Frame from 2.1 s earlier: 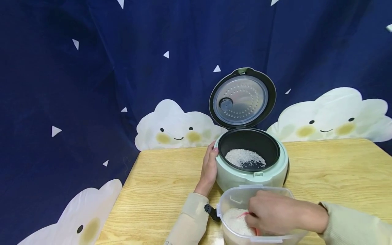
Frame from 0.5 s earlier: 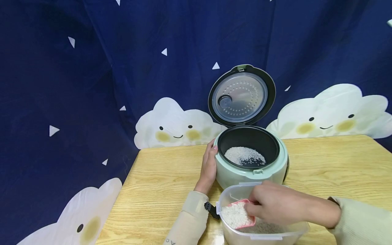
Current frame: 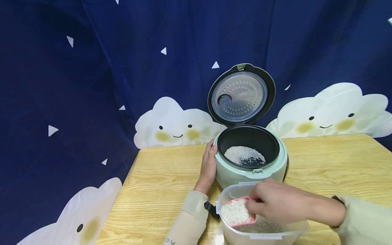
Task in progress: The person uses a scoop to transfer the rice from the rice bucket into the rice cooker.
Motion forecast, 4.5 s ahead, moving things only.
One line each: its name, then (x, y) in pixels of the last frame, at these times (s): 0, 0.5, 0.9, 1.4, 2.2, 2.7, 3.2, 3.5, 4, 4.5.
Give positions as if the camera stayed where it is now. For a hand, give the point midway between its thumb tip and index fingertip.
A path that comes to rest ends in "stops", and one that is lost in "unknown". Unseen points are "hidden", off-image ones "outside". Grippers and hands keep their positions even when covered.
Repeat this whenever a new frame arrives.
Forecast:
pink plastic rice scoop: (239, 212) (240, 209) (243, 206) (247, 202) (254, 190) (261, 177) (266, 156) (271, 145) (273, 142) (273, 140)
right hand: (254, 211) (258, 207) (262, 204) (264, 202) (276, 193) (282, 182) (282, 161) (287, 151) (291, 148) (289, 143)

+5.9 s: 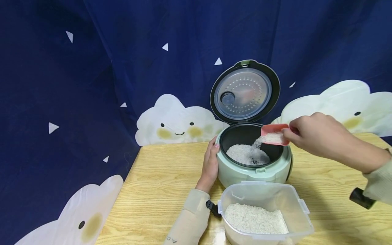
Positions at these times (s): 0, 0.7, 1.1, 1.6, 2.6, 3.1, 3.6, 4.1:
pink plastic rice scoop: (275, 135) (271, 137) (270, 139) (268, 141) (264, 170) (265, 189) (268, 200) (267, 204)
right hand: (290, 136) (286, 139) (286, 140) (286, 144) (284, 173) (283, 193) (284, 199) (282, 201)

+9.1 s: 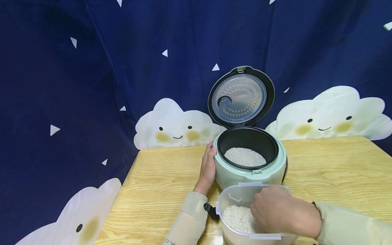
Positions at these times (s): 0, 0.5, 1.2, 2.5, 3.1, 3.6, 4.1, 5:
pink plastic rice scoop: hidden hidden (256, 222) (248, 220) (243, 220) (239, 216) (240, 215) (243, 209)

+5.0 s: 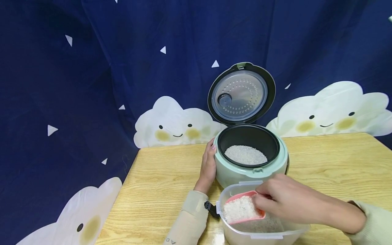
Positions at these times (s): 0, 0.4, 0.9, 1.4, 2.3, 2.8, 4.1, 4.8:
pink plastic rice scoop: (244, 208) (246, 202) (253, 194) (256, 188) (264, 157) (273, 145) (277, 139) (278, 137)
right hand: (265, 203) (268, 201) (275, 193) (278, 188) (279, 160) (287, 148) (294, 142) (293, 140)

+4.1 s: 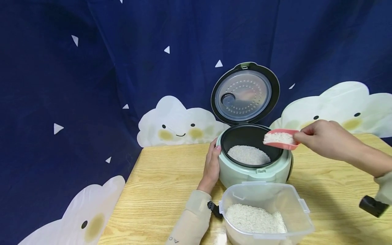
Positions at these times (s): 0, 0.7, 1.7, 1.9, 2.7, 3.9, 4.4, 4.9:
pink plastic rice scoop: (281, 139) (282, 138) (278, 134) (278, 134) (273, 137) (267, 177) (273, 198) (273, 207)
right hand: (298, 143) (297, 140) (295, 134) (294, 134) (289, 138) (289, 178) (289, 198) (286, 205)

